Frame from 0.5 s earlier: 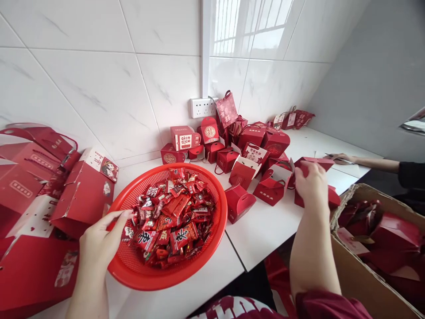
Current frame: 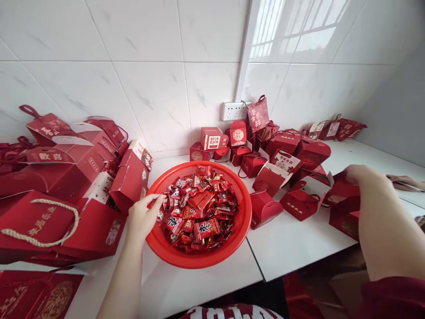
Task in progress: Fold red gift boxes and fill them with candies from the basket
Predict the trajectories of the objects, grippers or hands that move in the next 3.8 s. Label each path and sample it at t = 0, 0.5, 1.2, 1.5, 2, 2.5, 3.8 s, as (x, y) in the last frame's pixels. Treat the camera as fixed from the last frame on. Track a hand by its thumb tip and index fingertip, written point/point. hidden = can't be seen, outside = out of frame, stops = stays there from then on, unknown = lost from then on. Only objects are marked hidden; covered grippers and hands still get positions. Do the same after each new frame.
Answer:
red gift box with white-lined flap: hidden hidden (195, 187) (195, 181) (193, 178) (192, 184) (191, 181)
left hand: (165, 197)/(164, 198) (166, 198)/(167, 198) (188, 195)/(190, 199) (190, 188)/(185, 192) (179, 177)/(181, 175) (195, 197)/(194, 196) (183, 190)/(181, 196)

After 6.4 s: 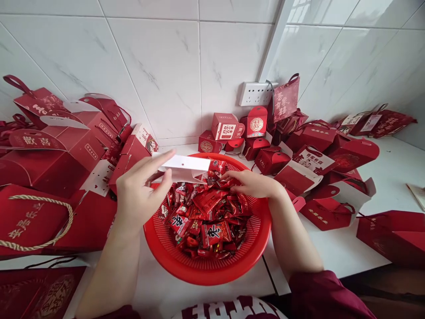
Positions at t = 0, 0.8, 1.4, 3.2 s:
red gift box with white-lined flap: (186, 170) (181, 168) (180, 179) hidden
left hand: (169, 172)/(174, 150) (168, 170)/(169, 149) (161, 168)/(165, 153) unknown
right hand: (233, 188)/(221, 182) (234, 186)/(223, 177) (227, 178)/(219, 175) (237, 180)/(227, 169)

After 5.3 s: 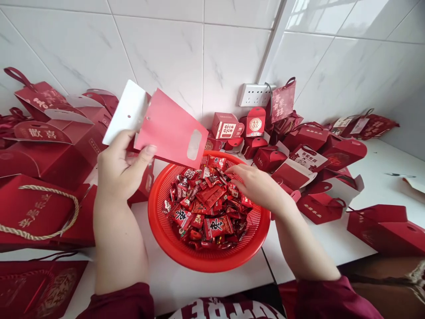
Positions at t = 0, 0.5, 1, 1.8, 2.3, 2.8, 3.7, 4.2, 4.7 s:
red gift box with white-lined flap: hidden (180, 149) (182, 155) (190, 161) (196, 168) (193, 170) (205, 174) (210, 174) (217, 180)
large red and gold snack packet: (211, 196) (210, 196) (218, 175) (213, 166) (228, 169) (249, 188) (246, 212) (232, 205) (243, 193)
right hand: (234, 178)/(226, 175) (221, 199)/(208, 193) (228, 178)/(222, 159) (220, 180)/(219, 162) (221, 180)/(221, 166) (253, 190)/(243, 186) (246, 199)/(233, 198) (242, 192)/(227, 191) (248, 198)/(238, 191)

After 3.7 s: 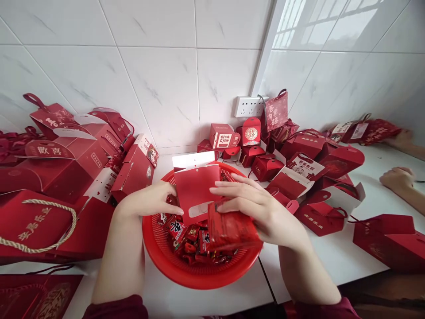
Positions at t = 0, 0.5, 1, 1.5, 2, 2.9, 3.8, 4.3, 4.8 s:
red gift box with white-lined flap: (197, 187) (200, 187) (207, 193) (201, 201) (201, 202) (202, 207) (201, 210) (180, 179) (179, 176)
large red and gold snack packet: (232, 227) (220, 218) (230, 207) (213, 191) hidden hidden hidden hidden hidden
left hand: (186, 211)/(180, 211) (194, 204)/(180, 203) (197, 193)/(198, 201) (202, 204)/(198, 198) (201, 214)/(197, 203) (201, 225)/(211, 187) (202, 222)/(212, 186) (184, 192)/(179, 172) (168, 170)/(174, 178)
right hand: (234, 213)/(220, 212) (231, 205)/(216, 204) (235, 212)/(225, 205) (222, 193)/(218, 197) unknown

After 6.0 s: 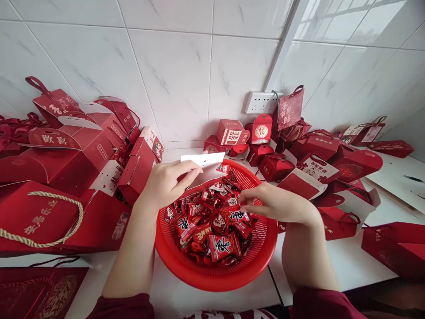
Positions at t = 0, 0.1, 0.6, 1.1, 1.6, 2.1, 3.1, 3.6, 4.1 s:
left hand: (197, 171)/(199, 173) (198, 172)/(200, 175) (202, 172)/(204, 174) (202, 171)/(205, 174) (202, 171)/(205, 173) (202, 171)/(204, 174) (203, 172)/(205, 175) (202, 173)/(205, 175) (190, 165)/(198, 167)
right hand: (242, 206)/(241, 211) (247, 199)/(250, 207) (260, 174)/(252, 174) (237, 196)/(222, 192) (239, 206)/(226, 183) (233, 195)/(230, 187) (236, 206)/(226, 200) (236, 214)/(228, 196) (238, 191)/(228, 185)

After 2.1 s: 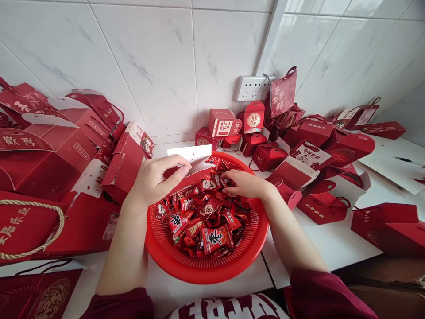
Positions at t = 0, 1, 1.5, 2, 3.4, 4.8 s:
red gift box with white-lined flap: (190, 168) (191, 170) (190, 170) (181, 167) (183, 176) (185, 177)
left hand: (186, 168)/(190, 171) (187, 169)/(190, 171) (186, 170)/(191, 172) (172, 162)/(182, 164) (169, 170)/(174, 179) (173, 170)/(184, 173)
right hand: (224, 189)/(221, 181) (228, 200)/(218, 195) (227, 208)/(220, 190) (228, 186)/(218, 179) unknown

